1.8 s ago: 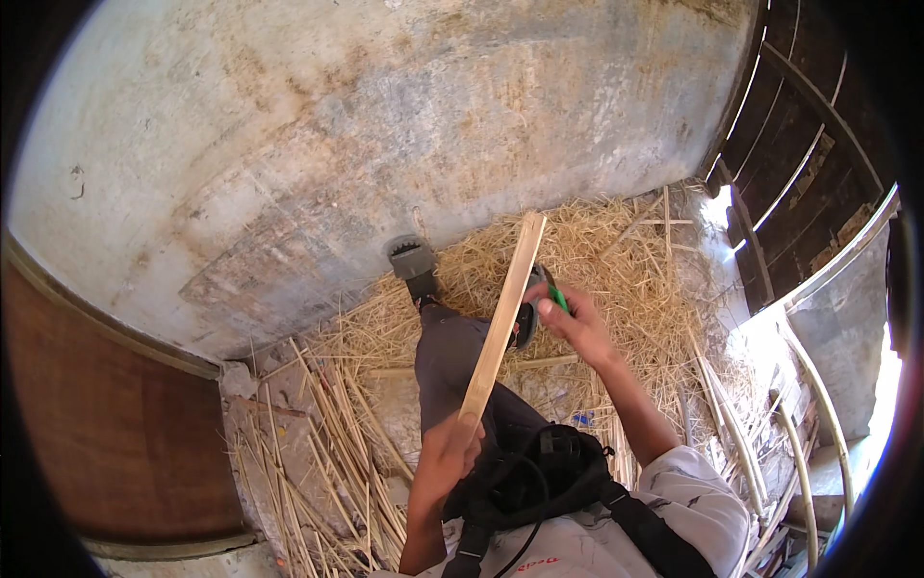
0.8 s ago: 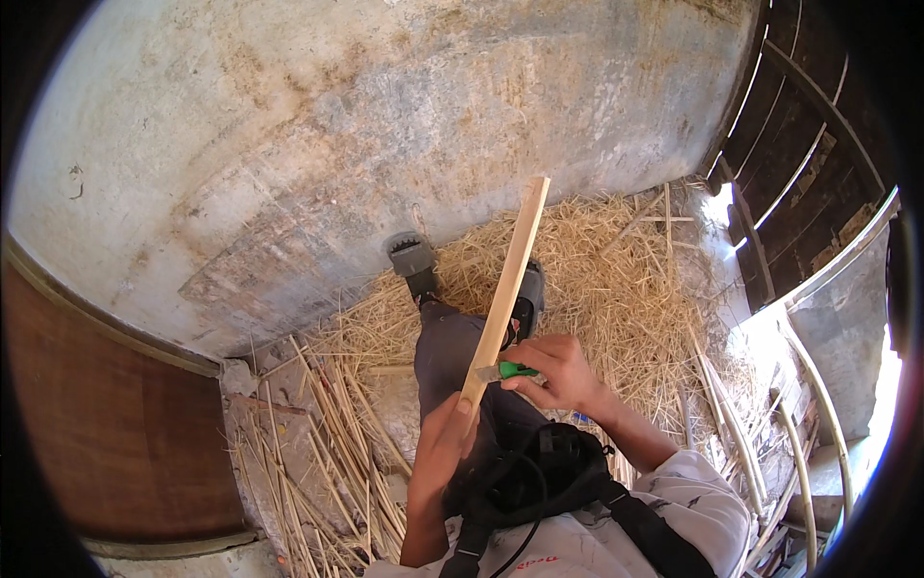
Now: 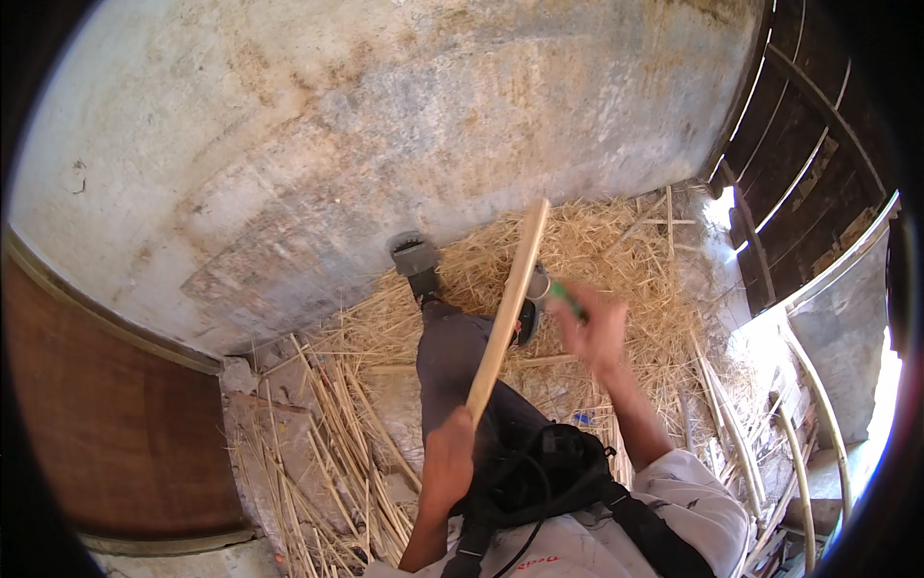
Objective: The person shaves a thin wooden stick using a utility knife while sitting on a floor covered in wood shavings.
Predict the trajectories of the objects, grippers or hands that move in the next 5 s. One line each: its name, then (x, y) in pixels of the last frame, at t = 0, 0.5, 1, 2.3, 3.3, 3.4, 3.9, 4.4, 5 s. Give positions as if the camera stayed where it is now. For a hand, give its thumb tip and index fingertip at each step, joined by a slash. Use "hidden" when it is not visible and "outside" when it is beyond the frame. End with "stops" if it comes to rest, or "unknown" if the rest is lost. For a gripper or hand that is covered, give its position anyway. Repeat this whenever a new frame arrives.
flat wooden stick: (507, 316) (493, 300) (505, 299) (505, 345) (504, 337) (504, 336) (509, 341) stops
green utility knife: (562, 295) (545, 330) (514, 369) (572, 266) (597, 265) (597, 261) (595, 258) (587, 261) (588, 262)
left hand: (466, 418)/(472, 439) (456, 405)/(465, 425) (462, 405)/(473, 414) (466, 429)/(471, 441) stops
right hand: (543, 310)/(549, 292) (534, 338)/(537, 324) (503, 388)/(511, 364) (557, 269)/(564, 260) (561, 259)/(566, 232) (560, 257)/(565, 229) (560, 260)/(559, 236) (564, 258)/(566, 253) (564, 260)/(568, 259)

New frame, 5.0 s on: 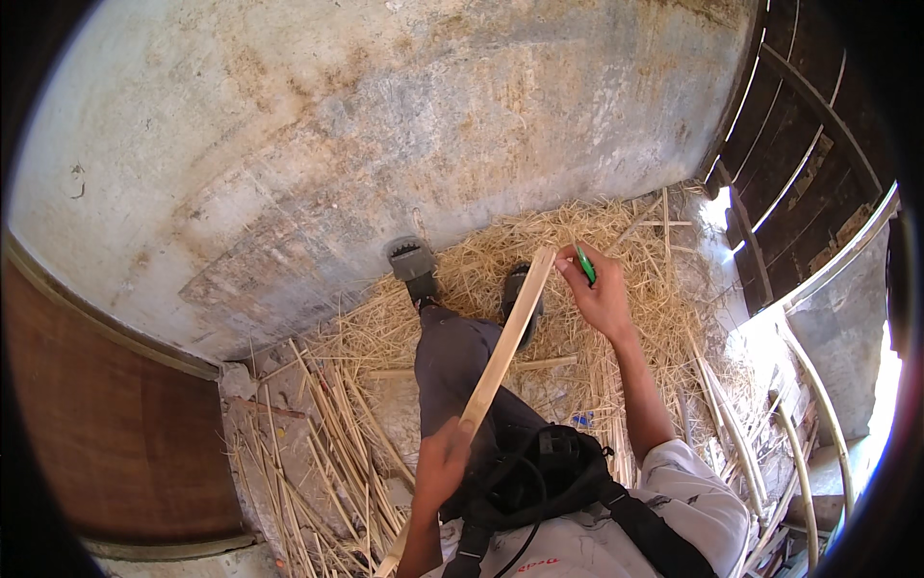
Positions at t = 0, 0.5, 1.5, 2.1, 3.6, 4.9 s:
flat wooden stick: (504, 350) (501, 367) (476, 325) (520, 324) (498, 298) (500, 350)
green utility knife: (585, 264) (596, 275) (619, 281) (557, 309) (511, 349) (559, 270)
left hand: (466, 425)/(469, 444) (453, 431)/(458, 451) (444, 410)/(453, 430) (465, 403)/(488, 422) (462, 398)/(476, 419) (464, 433)/(471, 453)
right hand: (561, 262)/(565, 262) (568, 282)/(569, 281) (591, 277)/(588, 256) (521, 324)/(514, 327) (504, 365)/(515, 344) (551, 277)/(560, 269)

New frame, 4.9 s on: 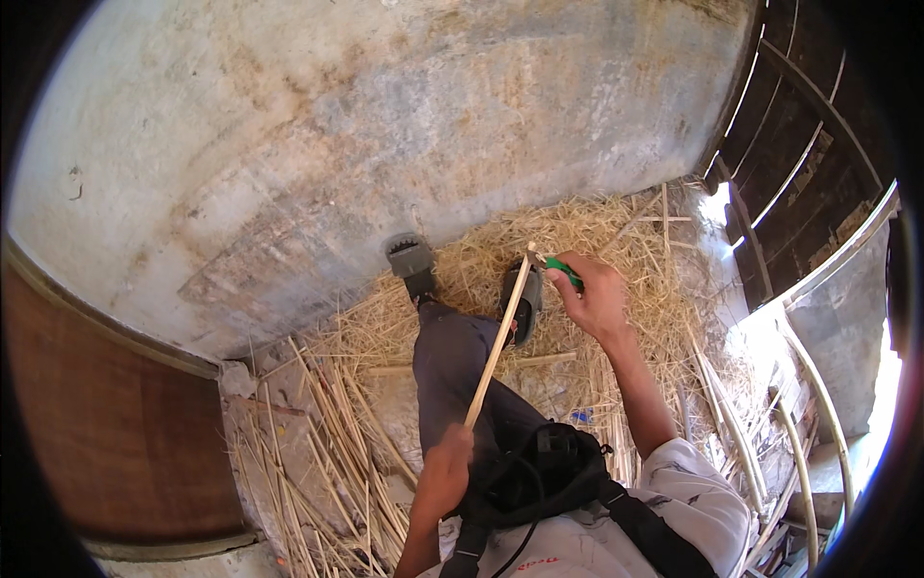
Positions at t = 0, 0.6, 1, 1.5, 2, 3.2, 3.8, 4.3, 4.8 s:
flat wooden stick: (498, 347) (489, 314) (501, 336) (495, 323) (502, 314) (487, 305) (487, 308) (492, 332) (496, 308)
green utility knife: (557, 266) (498, 350) (542, 286) (522, 323) (512, 340) (514, 356) (501, 361) (547, 273) (515, 333)
left hand: (462, 430)/(470, 450) (454, 409)/(470, 432) (462, 426)/(474, 448) (461, 418)/(475, 432) (467, 407)/(474, 419) (469, 401)/(460, 402) (469, 400)/(465, 407) (469, 414)/(460, 419) (463, 405)/(473, 419)
right hand: (550, 272)/(558, 265) (493, 364)/(504, 345) (532, 296)/(542, 286) (514, 335)/(523, 318) (504, 356)/(515, 337) (504, 371)/(512, 353) (494, 377)/(506, 356) (529, 291)/(541, 281) (507, 345)/(513, 328)

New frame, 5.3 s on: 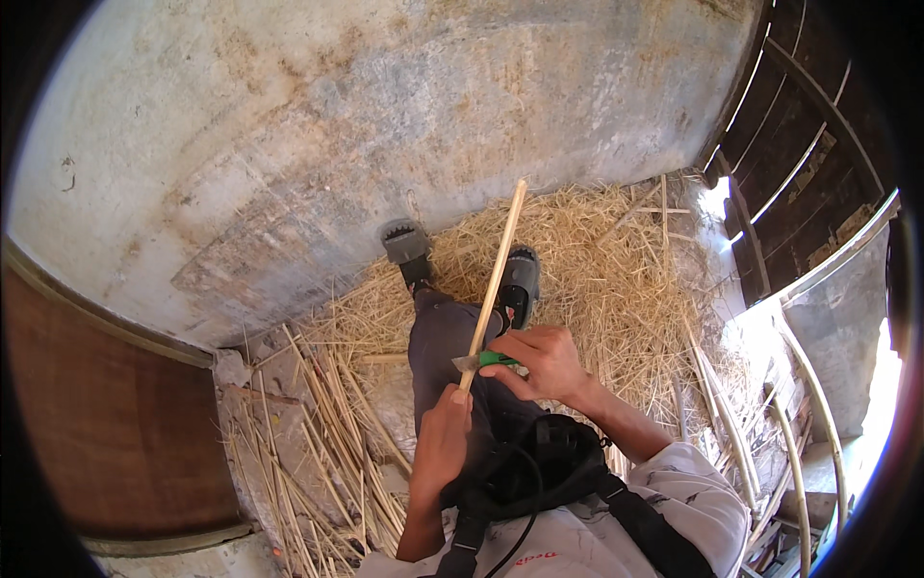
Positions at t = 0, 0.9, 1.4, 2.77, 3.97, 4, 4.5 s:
flat wooden stick: (492, 292) (498, 312) (497, 303) (485, 294) (493, 306) stops
green utility knife: (489, 358) (538, 290) (503, 342) (485, 356) (502, 355) (502, 355) (499, 367)
right hand: (487, 371)/(496, 350) (525, 301)/(529, 290) (497, 354)/(507, 336) (483, 370)/(494, 354) (495, 372)/(500, 352) (495, 372)/(500, 352) (494, 383)/(497, 360)

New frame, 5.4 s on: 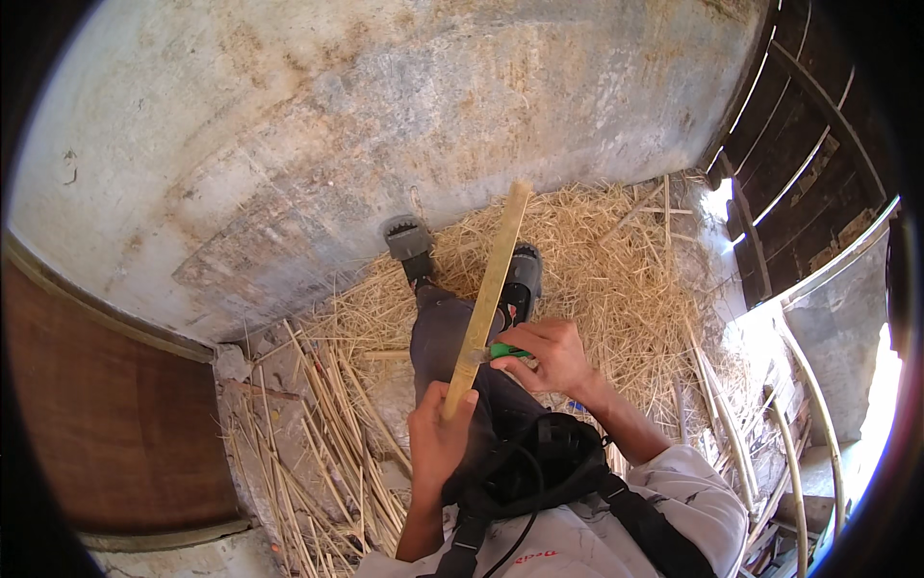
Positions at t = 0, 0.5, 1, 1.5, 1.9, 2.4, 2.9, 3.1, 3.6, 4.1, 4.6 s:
green utility knife: (502, 350) (546, 276) (544, 315) (509, 354) (502, 348) (573, 270) (523, 326) (505, 347) (504, 353) (501, 348) (529, 305)
left hand: (471, 395)/(460, 402) (477, 409)/(466, 415) (478, 400)/(466, 407) (475, 398)/(466, 406) (470, 398)/(463, 407) (459, 404)/(460, 417) (467, 392)/(476, 413) (464, 391)/(473, 413) (467, 391)/(469, 413) (467, 396)/(462, 409) (468, 405)/(463, 421)
right hand: (493, 367)/(504, 345) (533, 294)/(542, 284) (536, 321)/(539, 313) (499, 371)/(510, 348) (496, 359)/(507, 338) (555, 279)/(558, 270) (503, 347)/(510, 325) (497, 366)/(506, 343) (495, 372)/(505, 349) (495, 364)/(507, 343) (522, 309)/(532, 296)

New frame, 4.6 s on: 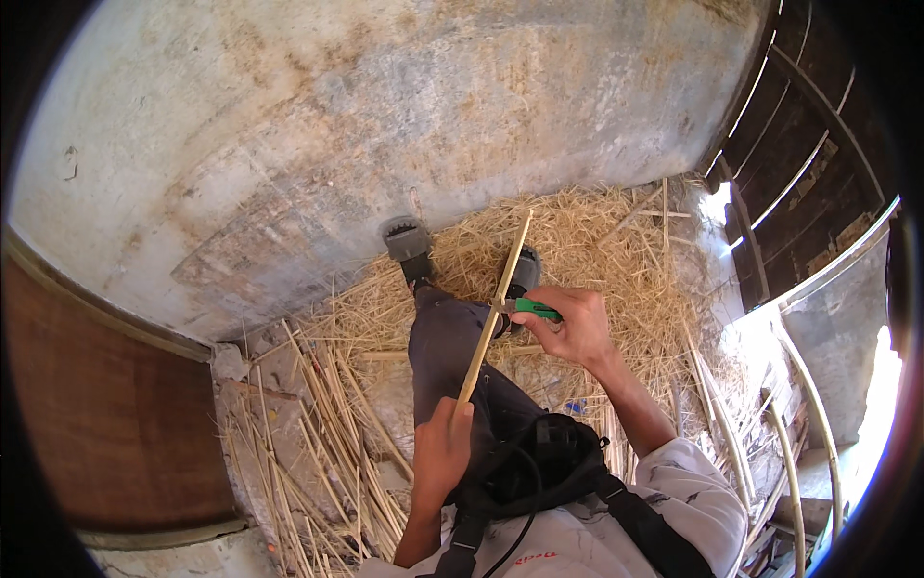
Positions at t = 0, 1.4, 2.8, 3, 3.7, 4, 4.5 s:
flat wooden stick: (494, 315) (514, 327) (499, 301) (500, 301) (508, 313) stops
green utility knife: (527, 306) (559, 292) (549, 310) (551, 307) (546, 322) stops
left hand: (466, 405)/(461, 421) (463, 400)/(475, 436) (455, 383)/(475, 416) (457, 382)/(476, 415) (467, 392)/(481, 425) unknown
right hand: (521, 309)/(530, 297) (532, 298)/(525, 304) (527, 320)/(526, 306) (524, 320)/(524, 306) (510, 336)/(517, 330) stops

